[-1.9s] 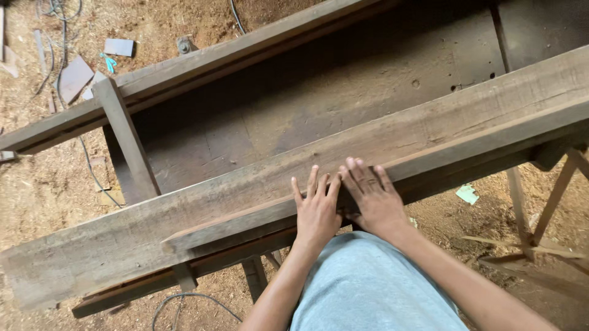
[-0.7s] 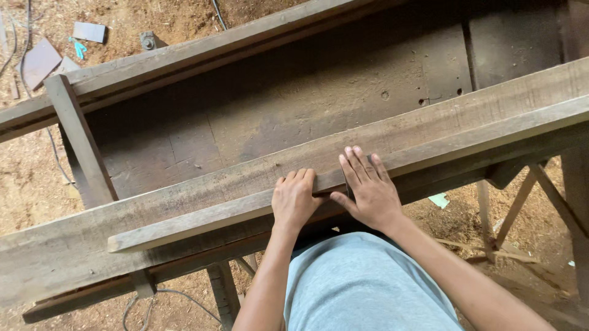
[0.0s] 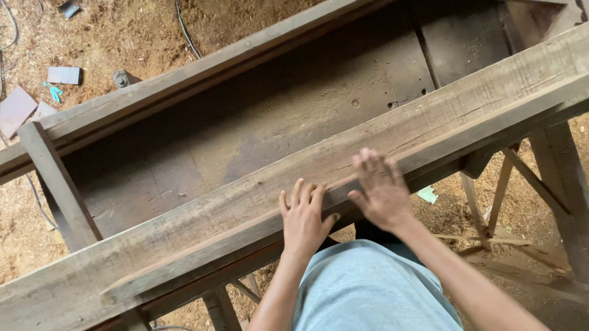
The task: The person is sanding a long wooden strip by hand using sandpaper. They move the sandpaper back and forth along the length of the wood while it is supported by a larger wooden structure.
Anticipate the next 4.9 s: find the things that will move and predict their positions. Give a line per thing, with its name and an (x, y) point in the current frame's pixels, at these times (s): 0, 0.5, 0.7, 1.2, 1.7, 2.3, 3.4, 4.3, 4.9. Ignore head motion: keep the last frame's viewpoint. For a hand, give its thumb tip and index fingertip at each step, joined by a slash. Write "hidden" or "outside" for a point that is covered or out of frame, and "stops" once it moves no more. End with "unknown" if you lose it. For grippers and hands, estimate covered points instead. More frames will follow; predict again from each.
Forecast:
long reddish-brown wooden strip: (341, 195) (366, 181) (368, 178) (336, 185) (335, 189) (384, 167) (387, 162) (388, 173) (367, 166)
small dark piece of sandpaper: hidden hidden hidden hidden hidden hidden (551, 89) (529, 102) (516, 102)
left hand: (337, 218)/(321, 186) (391, 181)/(376, 164) (385, 187)/(383, 161) (391, 174)/(378, 155) (381, 187)/(379, 162) (452, 148)/(458, 109) (464, 136)/(464, 117) (446, 145)/(460, 125) (466, 127)/(462, 107)
right hand: (350, 192)/(359, 153) (409, 164)/(415, 128) (429, 149)/(433, 115) (434, 134)/(441, 103) (447, 142)/(457, 109) (474, 127)/(469, 100) (537, 106)/(546, 63) (526, 127)/(519, 84) (489, 139)/(481, 89)

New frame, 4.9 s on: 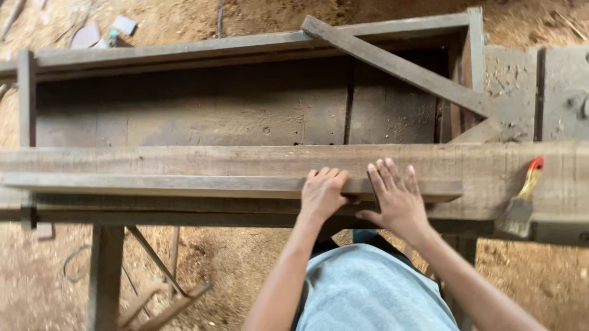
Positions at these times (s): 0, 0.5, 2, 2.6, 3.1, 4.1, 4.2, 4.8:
long reddish-brown wooden strip: (230, 187) (232, 186) (226, 192) (228, 199) stops
small dark piece of sandpaper: (404, 194) (390, 189) (408, 177) (404, 191) (413, 188) (418, 184) (415, 187) (431, 187)
left hand: (348, 196)/(348, 176) (327, 203)/(319, 164) (367, 207)/(366, 163) (364, 220)/(361, 180) (360, 221)/(361, 180) (390, 219)/(397, 179) stops
right hand: (360, 217)/(376, 167) (364, 202)/(383, 162) (392, 176)/(412, 144) (389, 196)/(409, 163) (398, 198)/(425, 167) (413, 193)/(426, 165) (412, 194)/(420, 166) (404, 204)/(416, 178)

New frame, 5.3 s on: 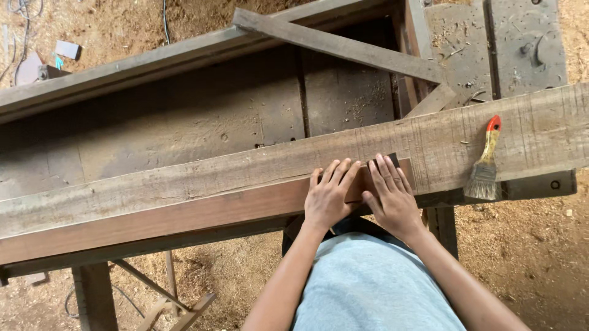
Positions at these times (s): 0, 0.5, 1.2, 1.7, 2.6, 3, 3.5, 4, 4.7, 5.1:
long reddish-brown wooden strip: (193, 213) (193, 212) (210, 209) stops
small dark piece of sandpaper: (388, 165) (376, 175) (355, 171) (335, 169) (319, 180) (300, 181) (262, 184) (249, 195) (227, 193) (206, 193)
left hand: (358, 203)/(358, 163) (353, 204)/(358, 160) (344, 199)/(380, 181) (332, 203)/(363, 181) (319, 210)/(341, 184) (300, 211)/(319, 189) (264, 221)/(276, 196) (250, 231)/(260, 205) (234, 225)/(240, 200) (211, 228)/(221, 198)
right hand: (363, 192)/(370, 160) (364, 199)/(362, 173) (355, 210)/(339, 180) (339, 213)/(328, 181) (324, 218)/(305, 191) (305, 220)/(286, 194) (266, 226)/(254, 197) (250, 225)/(233, 199) (238, 230)/(217, 206) (219, 229)/(195, 205)

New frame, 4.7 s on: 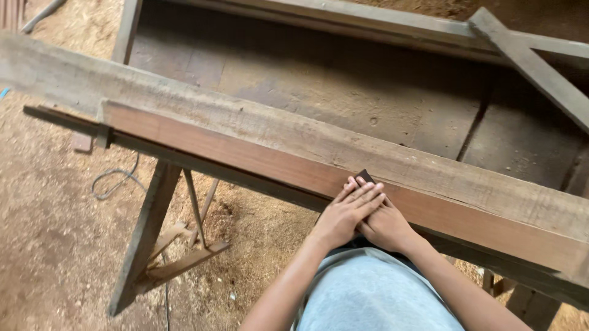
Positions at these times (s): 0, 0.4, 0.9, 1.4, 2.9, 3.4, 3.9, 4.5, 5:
small dark piece of sandpaper: (364, 178) (344, 168) (326, 166) (298, 152) (188, 122) (135, 109) (137, 116) (157, 116) (194, 134)
left hand: (359, 212)/(382, 193) (331, 202)/(361, 181) (311, 200)/(333, 180) (283, 185)/(301, 162) (179, 156)/(187, 126) (142, 141)/(141, 112) (140, 148)/(143, 119) (158, 153)/(165, 122) (184, 173)/(196, 141)
right hand: (356, 217)/(348, 185) (336, 206)/(328, 173) (310, 203)/(310, 169) (286, 188)/(282, 159) (180, 159)/(176, 132) (135, 142)/(131, 122) (128, 143)/(125, 121) (151, 149)/(150, 128) (178, 165)/(183, 137)

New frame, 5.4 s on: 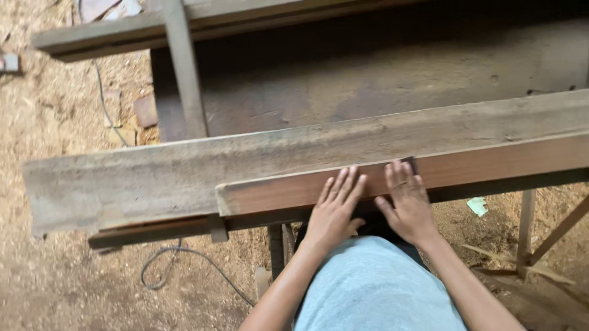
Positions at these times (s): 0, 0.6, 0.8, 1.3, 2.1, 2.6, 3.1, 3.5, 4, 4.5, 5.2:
long reddish-brown wooden strip: (456, 167) (456, 159) (450, 158) (459, 158) (453, 162) (450, 160) (459, 166) (465, 173) (488, 167) (491, 166) (490, 160)
small dark piece of sandpaper: (405, 167) (459, 153) (444, 158) (497, 153) (587, 146) outside outside outside outside outside outside
left hand: (358, 219)/(365, 176) (386, 206)/(385, 162) (401, 206)/(403, 161) (419, 201)/(436, 154) (474, 194)/(496, 146) (505, 188)/(539, 143) (543, 184)/(564, 134) (582, 179)/outside outside outside outside
right hand: (370, 197)/(382, 161) (417, 181)/(432, 147) (424, 186)/(435, 149) (460, 177)/(485, 141) (529, 161)/(556, 130) (556, 167)/(580, 132) outside outside outside outside outside

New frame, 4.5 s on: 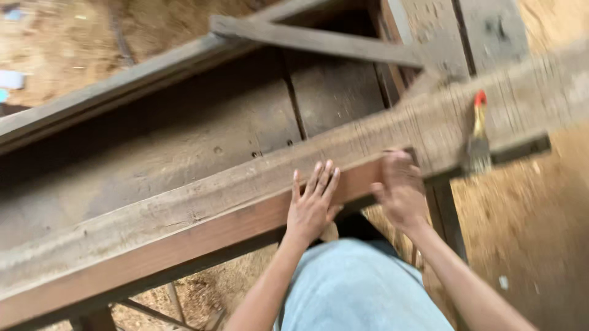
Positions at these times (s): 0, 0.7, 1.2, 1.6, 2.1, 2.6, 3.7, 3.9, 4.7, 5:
long reddish-brown wooden strip: (207, 239) (194, 235) (199, 232) (201, 232) (203, 232) (206, 229) (207, 214) stops
small dark piece of sandpaper: (403, 157) (389, 149) (387, 151) (392, 150) (349, 171) (363, 165) (286, 194) (261, 202) (173, 231) (157, 239)
left hand: (342, 209)/(338, 170) (350, 201)/(334, 163) (351, 202)/(336, 163) (350, 202)/(337, 164) (333, 204)/(319, 173) (332, 204)/(321, 174) (281, 230)/(268, 213) (276, 227)/(265, 212) (202, 255)/(178, 231) (181, 258)/(153, 242)
right hand: (362, 189)/(376, 155) (362, 190)/(371, 150) (357, 186)/(364, 154) (355, 181)/(371, 144) (341, 191)/(339, 170) (351, 188)/(349, 170) (303, 236)/(278, 207) (294, 228)/(263, 208) (212, 259)/(172, 245) (204, 259)/(168, 248)

